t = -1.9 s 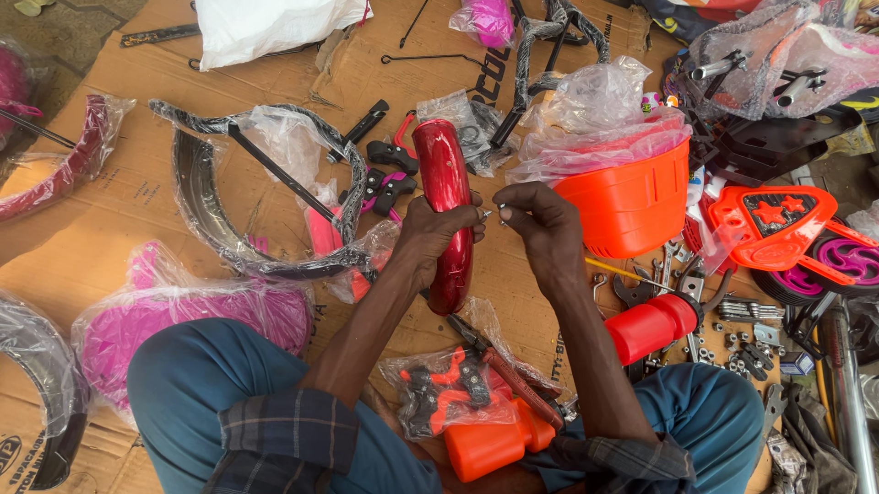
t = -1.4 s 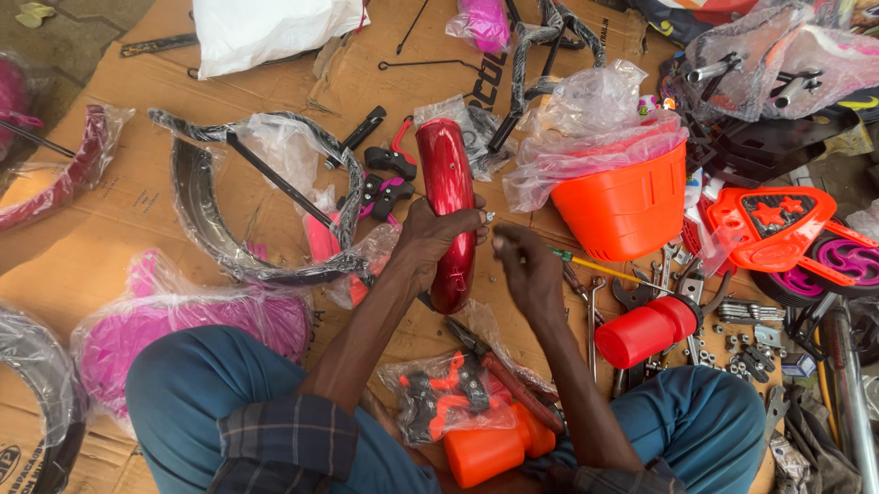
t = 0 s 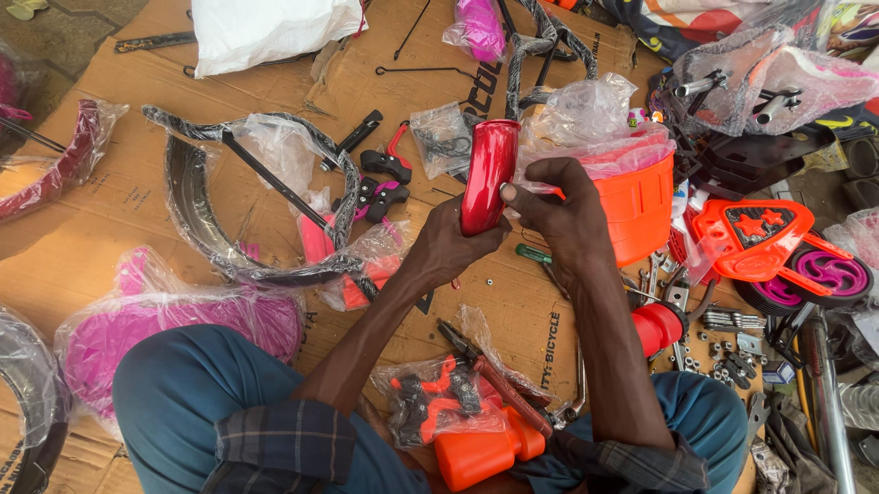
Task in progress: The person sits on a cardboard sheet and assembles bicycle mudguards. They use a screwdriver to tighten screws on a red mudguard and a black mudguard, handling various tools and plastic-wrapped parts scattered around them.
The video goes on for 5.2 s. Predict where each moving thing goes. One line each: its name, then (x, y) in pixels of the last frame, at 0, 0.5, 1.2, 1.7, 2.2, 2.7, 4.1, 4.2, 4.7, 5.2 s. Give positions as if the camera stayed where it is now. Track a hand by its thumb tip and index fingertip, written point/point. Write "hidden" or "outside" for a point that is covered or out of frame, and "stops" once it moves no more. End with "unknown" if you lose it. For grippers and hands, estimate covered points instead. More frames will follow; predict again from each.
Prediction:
shiny red mudguard: (488, 178) (498, 151) (422, 238) (417, 204) (399, 193) (405, 177) (452, 273) (450, 282) (444, 277) (443, 276)
black wire mudguard stay: (427, 69) (427, 69) (427, 69) (417, 38) (360, 29) outside (604, 191) (583, 209) (497, 232) (489, 234)
black wire mudguard stay: hidden hidden hidden hidden hidden (393, 41) (501, 135) (502, 139) (502, 133) (498, 145)
white plastic sack: (275, 30) (275, 30) (275, 30) (275, 30) (275, 30) outside outside stops
left hand: (504, 233)/(498, 223) (480, 202)/(480, 138) (412, 196)/(423, 188) (407, 177)/(417, 155) (387, 162)/(397, 152) (395, 158)/(408, 145) (467, 247)/(481, 233) (467, 254)/(481, 241) (458, 252)/(474, 235) (467, 234)/(471, 241)
right hand: (509, 190)/(518, 175) (494, 159)/(498, 158) (420, 77)/(407, 47) (390, 42)/(384, 34) (348, 12)/(334, 2) outside (616, 119)/(609, 116) (592, 131)/(582, 131) (502, 168)/(491, 175) (468, 181)/(455, 189)

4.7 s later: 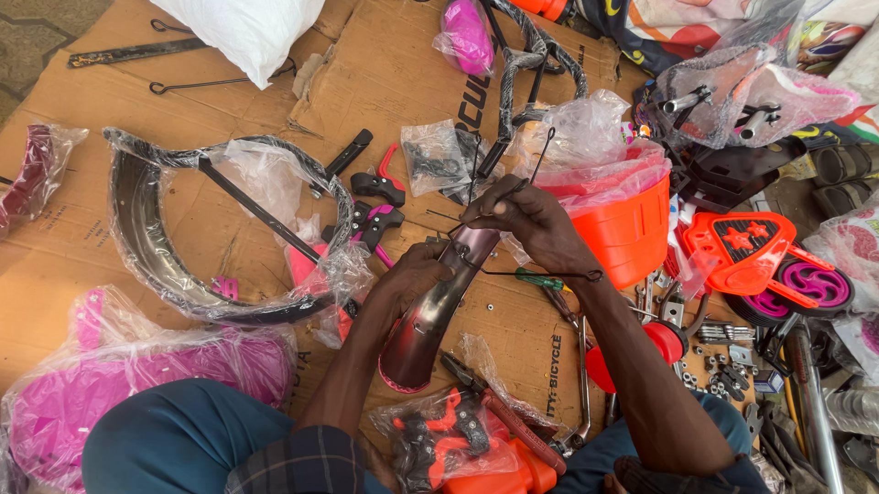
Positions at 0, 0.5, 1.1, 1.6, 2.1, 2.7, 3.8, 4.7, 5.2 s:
black wire mudguard stay: (483, 254) (477, 255) (479, 263) (472, 265) stops
small silver nut: (489, 306) (489, 306) (496, 307) (491, 302) hidden hidden hidden (458, 255) (456, 257)
left hand: (448, 279)/(462, 260) (457, 261)/(460, 267) (453, 255)/(439, 261) (455, 267)/(454, 256) (455, 255)/(438, 260) stops
right hand: (499, 205)/(487, 211) (464, 217)/(451, 226) (500, 307)/(500, 291) (496, 300)/(495, 292) (469, 259)/(465, 250) (466, 262)/(464, 253) (468, 263)/(466, 256) (468, 270)/(469, 257) (466, 263)/(466, 258)

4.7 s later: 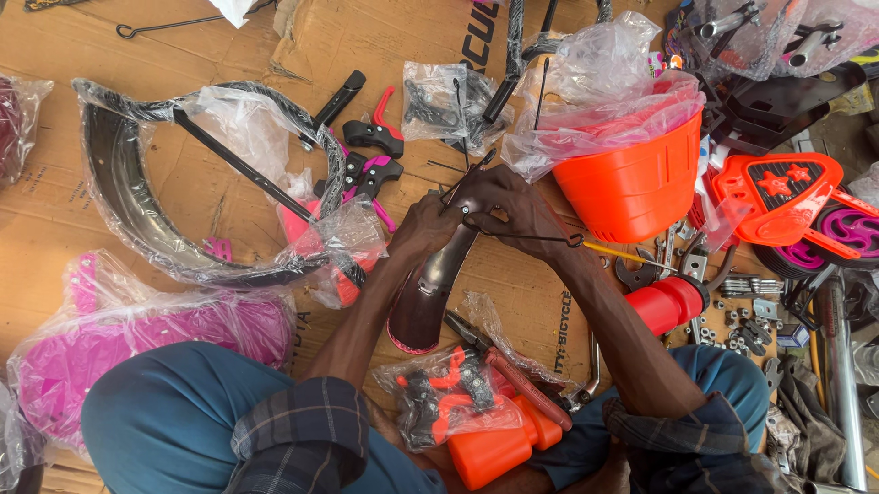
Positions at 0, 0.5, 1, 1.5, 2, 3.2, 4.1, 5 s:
shiny red mudguard: (437, 268) (434, 270) (432, 272) (493, 282) (536, 225) (464, 144) (466, 134) (470, 139)
yellow screwdriver with green handle: (608, 251) (608, 251) (608, 251) (608, 251) (608, 251) (608, 251) (574, 319) (530, 278)
black wire mudguard stay: (478, 224) (477, 226) (476, 228) (569, 289) (509, 176) (417, 73) (427, 62) (425, 57)
small silver nut: (464, 210) (464, 212) (466, 214) (544, 212) hidden hidden hidden hidden
left hand: (459, 208)/(442, 217) (458, 215)/(443, 222) (460, 214)/(450, 222) (531, 220)/(536, 215) (582, 297)/(602, 205) (492, 184)/(475, 165) (480, 168)/(475, 138) (477, 173)/(476, 135)
right hand: (473, 226)/(474, 212) (470, 219)/(470, 213) (476, 220)/(469, 207) (565, 161)/(529, 146) (610, 159)/(601, 155) (537, 162)/(555, 126) (568, 398)/(595, 352) (559, 380)/(569, 336)

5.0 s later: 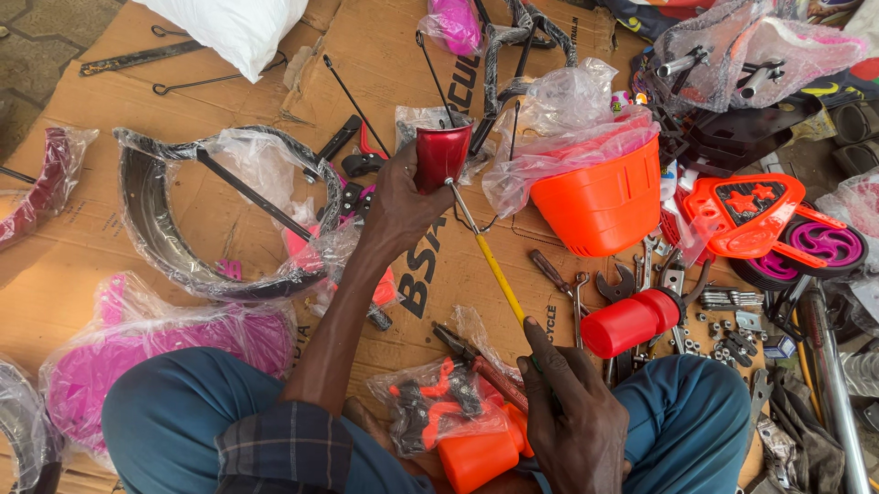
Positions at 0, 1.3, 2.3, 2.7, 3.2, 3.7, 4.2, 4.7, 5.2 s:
shiny red mudguard: (441, 161) (428, 177) (433, 177) (435, 178) (432, 176) (430, 177) (437, 165) (435, 171) (436, 173)
yellow screwdriver with green handle: (503, 281) (484, 307) (488, 304) (482, 305) (479, 303) (476, 302) (491, 289) (472, 297) (479, 304)
small silver screw: (448, 181) (440, 198) (443, 197) (444, 200) (441, 198) (441, 199) (447, 189) (444, 195) (445, 198)
left hand: (449, 189)/(447, 158) (440, 207)/(436, 190) (442, 205)/(435, 185) (446, 208)/(442, 188) (441, 203)/(435, 186) (445, 206)/(440, 192) (450, 195)/(440, 181) (443, 202)/(437, 186) (446, 198)/(437, 177)
right hand: (528, 368)/(534, 326) (524, 374)/(503, 357) (524, 385)/(530, 351) (520, 379)/(499, 360) (523, 381)/(525, 357) (520, 360)/(493, 365) (511, 368)/(526, 340) (494, 377)/(504, 365) (496, 384)/(509, 370)

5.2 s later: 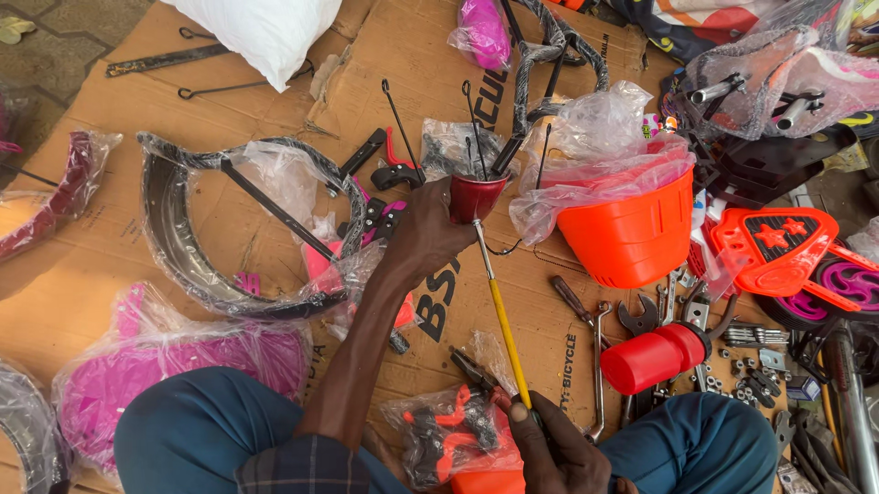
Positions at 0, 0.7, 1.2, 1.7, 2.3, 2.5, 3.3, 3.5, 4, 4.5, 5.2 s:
shiny red mudguard: (472, 200) (461, 203) (266, 176) outside outside stops
black plastic-wrapped mudguard: (181, 261) (181, 261) (181, 261) (181, 261) (181, 261) (181, 261) (181, 261) (181, 261) (181, 261) (196, 306) (639, 352)
yellow screwdriver with green handle: (507, 333) (546, 320) (511, 326) (504, 327) (516, 332) (518, 334) (507, 325) (499, 330) (507, 330) (505, 330) (528, 353)
black wire mudguard stay: (437, 130) (415, 131) (101, 126) outside outside stops
black wire mudguard stay: (239, 86) (239, 86) (239, 86) (239, 86) (239, 86) (245, 83) (282, 59) (340, 91) (479, 222) (470, 221) hidden
left hand: (478, 223)/(469, 200) (476, 228)/(467, 192) (361, 178)/(373, 141) outside (204, 128)/(194, 98) (286, 101)/(265, 79) (250, 38)/(250, 37) (322, 89)/(344, 79) (412, 195)/(426, 170) (315, 358)/(310, 304) (608, 212)/(586, 182)
right hand: (519, 414)/(531, 399) (545, 391)/(541, 378) (522, 383)/(533, 370) (518, 378)/(521, 370) (526, 385)/(532, 368) (530, 385)/(533, 375) (518, 379)/(525, 370) (514, 381)/(518, 370) (518, 380)/(522, 372) (516, 385)/(522, 375) (531, 387)/(539, 370)

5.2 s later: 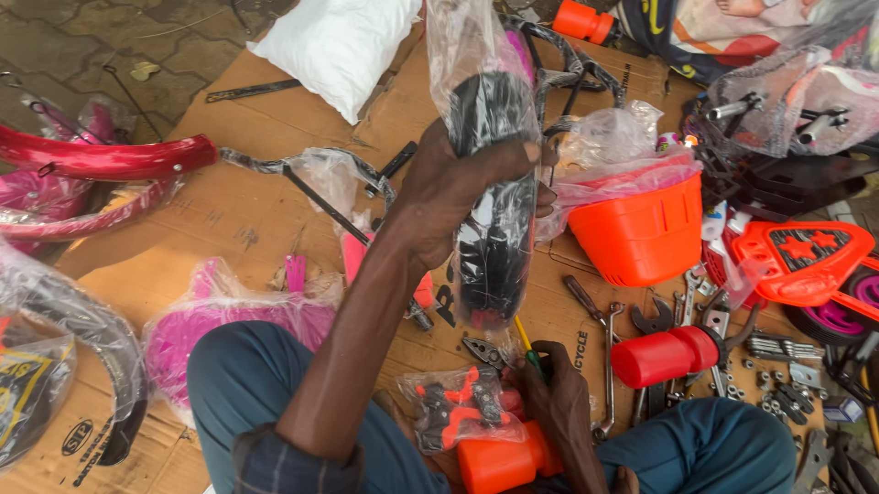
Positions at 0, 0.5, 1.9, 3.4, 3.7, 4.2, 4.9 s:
black plastic-wrapped mudguard: (490, 199) (494, 180) (469, 176) (495, 164) (489, 163) (475, 154) (484, 161)
yellow screwdriver with green handle: (522, 333) (535, 310) (572, 227) (652, 75) (648, 87) (641, 163) (636, 186)
left hand: (534, 157)/(531, 144) (501, 138)/(457, 105) (448, 120)/(450, 69) (536, 199)/(525, 211) (536, 198)/(523, 205) (525, 181)/(516, 199) (535, 192)/(524, 204)
right hand: (521, 363)/(532, 353) (561, 363)/(573, 348) (506, 140)/(518, 114) outside outside (824, 74)/(840, 92) (809, 128)/(806, 146)

